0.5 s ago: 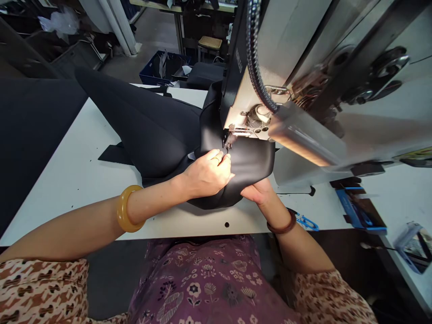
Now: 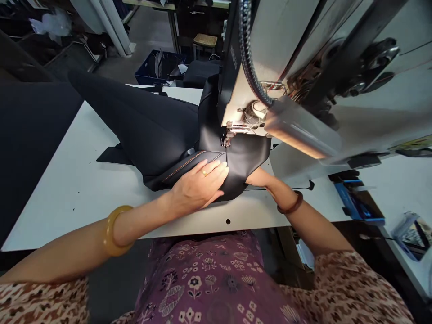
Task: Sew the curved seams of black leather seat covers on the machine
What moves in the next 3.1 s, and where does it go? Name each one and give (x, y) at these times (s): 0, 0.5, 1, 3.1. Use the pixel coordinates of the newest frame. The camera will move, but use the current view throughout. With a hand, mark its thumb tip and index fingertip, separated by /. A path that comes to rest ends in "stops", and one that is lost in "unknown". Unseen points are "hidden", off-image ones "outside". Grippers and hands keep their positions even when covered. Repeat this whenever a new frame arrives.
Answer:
black leather seat cover: (188, 135) (190, 133) (191, 133) (185, 123)
left hand: (221, 190)/(227, 170) (215, 176)/(229, 155) (217, 182)/(228, 163) (204, 162)/(212, 157)
right hand: (230, 180)/(226, 167) (227, 176)/(227, 162) (249, 167)/(250, 175) unknown

